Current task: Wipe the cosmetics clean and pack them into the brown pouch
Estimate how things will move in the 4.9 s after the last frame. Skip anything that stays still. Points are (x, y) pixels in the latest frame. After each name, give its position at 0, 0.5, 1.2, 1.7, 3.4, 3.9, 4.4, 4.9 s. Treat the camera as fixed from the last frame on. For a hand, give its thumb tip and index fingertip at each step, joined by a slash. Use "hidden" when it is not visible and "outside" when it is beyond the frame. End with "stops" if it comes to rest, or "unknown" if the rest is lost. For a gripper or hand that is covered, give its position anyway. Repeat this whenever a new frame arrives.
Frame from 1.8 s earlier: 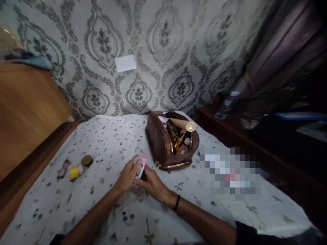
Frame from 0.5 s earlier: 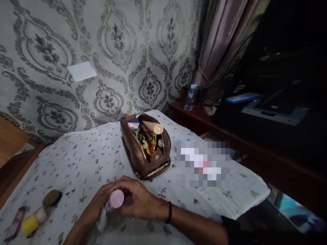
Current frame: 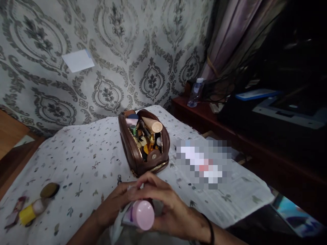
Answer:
pink cosmetic tube: (138, 214) (149, 181) (162, 144) (164, 140) (140, 134) (140, 138) (139, 142) (139, 146)
white wipe: (119, 223) (152, 186) (154, 179) (149, 168) hidden hidden hidden hidden
left hand: (138, 188)/(142, 194) (156, 168)/(158, 162) (153, 168)/(156, 166) (147, 167)/(149, 154) (131, 165)/(140, 157) (129, 167)/(140, 156) (129, 169)/(141, 156) (125, 175)/(132, 161)

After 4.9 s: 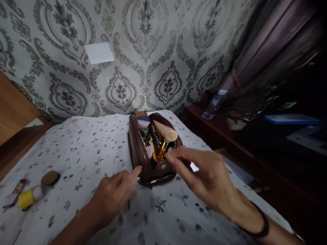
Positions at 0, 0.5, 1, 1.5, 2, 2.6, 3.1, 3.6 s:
white wipe: hidden (96, 192) (82, 182) (67, 173) (105, 178) (109, 178) (100, 179) hidden
round gold-lidded jar: (51, 178) (51, 178) (68, 181) (88, 183) (108, 186) (110, 183) (110, 178) (106, 182)
left hand: (130, 182)/(140, 167) (97, 200)/(103, 186) (52, 178)/(55, 173) (72, 174)/(71, 170) (103, 179)/(107, 182) (100, 184)/(111, 173) (103, 180)/(106, 169) unknown
right hand: (168, 158)/(164, 164) (120, 222)/(126, 229) (79, 222)/(83, 233) (83, 202)/(87, 193) (105, 192)/(104, 178) (98, 206)/(106, 183) (103, 197)/(107, 176) (105, 195)/(103, 179)

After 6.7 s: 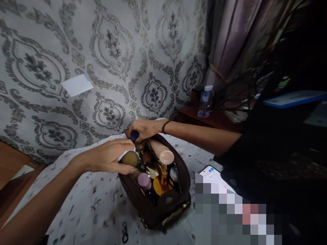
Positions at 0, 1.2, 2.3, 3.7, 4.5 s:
round gold-lidded jar: (131, 160) (131, 161) hidden (132, 171) hidden
small black jar: hidden hidden hidden (145, 128) (141, 142)
left hand: (135, 169)/(134, 158) (137, 170)/(132, 160) (134, 153)/(131, 160) (128, 147)/(133, 146) (128, 153)/(139, 155)
right hand: (138, 144)/(133, 141) (133, 141)/(128, 140) (134, 170)/(125, 145) (137, 126)/(141, 124) (147, 153)/(137, 145)

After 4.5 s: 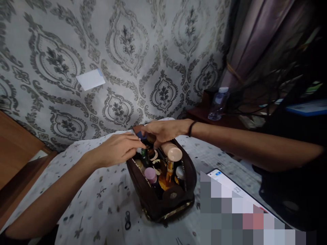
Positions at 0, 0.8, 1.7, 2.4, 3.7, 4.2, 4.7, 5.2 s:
white wipe: (138, 145) hidden hidden hidden hidden outside outside outside
left hand: (138, 147)/(147, 151) (136, 148)/(137, 149) (134, 145)/(140, 143) outside/(56, 240) (110, 218)/(115, 211) (99, 218)/(113, 221) (92, 220)/(97, 238) (81, 216)/(91, 242)
right hand: (155, 149)/(145, 141) (153, 152)/(148, 147) (151, 130)/(147, 135) outside (102, 242)/(99, 224) outside/(100, 233) outside/(104, 237) outside

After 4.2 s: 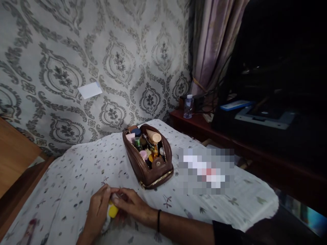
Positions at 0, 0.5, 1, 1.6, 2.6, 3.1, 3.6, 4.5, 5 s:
white wipe: (107, 219) (104, 218) (103, 214) (118, 199) (109, 191) (107, 189) (111, 191) (118, 195) (108, 194)
small yellow-capped bottle: (113, 208) (112, 215) (114, 236) (118, 217) (118, 195) (115, 202) (113, 196) (112, 202) (112, 205)
left hand: (111, 186)/(119, 192) (106, 187)/(109, 203) (99, 184)/(106, 203) (121, 192)/(124, 184) (116, 188)/(116, 183) (109, 184)/(110, 198) (106, 184)/(110, 198) (118, 194)/(124, 183) (109, 188)/(110, 193)
right hand: (113, 198)/(111, 200) (111, 207)/(114, 203) (107, 236)/(109, 229) (116, 217)/(121, 212) (112, 206)/(116, 188) (111, 218)/(112, 194) (112, 201)/(114, 186) (115, 196)/(116, 188) (110, 209)/(112, 200)

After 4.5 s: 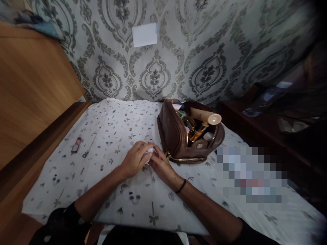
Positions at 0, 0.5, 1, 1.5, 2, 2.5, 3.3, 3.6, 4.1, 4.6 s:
white wipe: (149, 152) (140, 148) (145, 149) (141, 147) (142, 146) (143, 152) (143, 150) (141, 149) (144, 149) (140, 145)
left hand: (151, 152)/(156, 146) (143, 143)/(141, 148) (147, 148)/(148, 139) (142, 143)/(140, 150) (141, 142)/(144, 136) (146, 146)/(147, 146) (147, 148)/(147, 144) (141, 141)/(138, 151) (147, 149)/(147, 142) (139, 139)/(139, 146)
right hand: (147, 152)/(147, 147) (142, 159)/(142, 154) (149, 150)/(149, 147) (141, 160)/(143, 153) (146, 154)/(146, 151) (146, 152)/(144, 153) (147, 151)/(144, 153) (143, 156)/(141, 155) (149, 151)/(147, 153) (146, 153)/(144, 151)

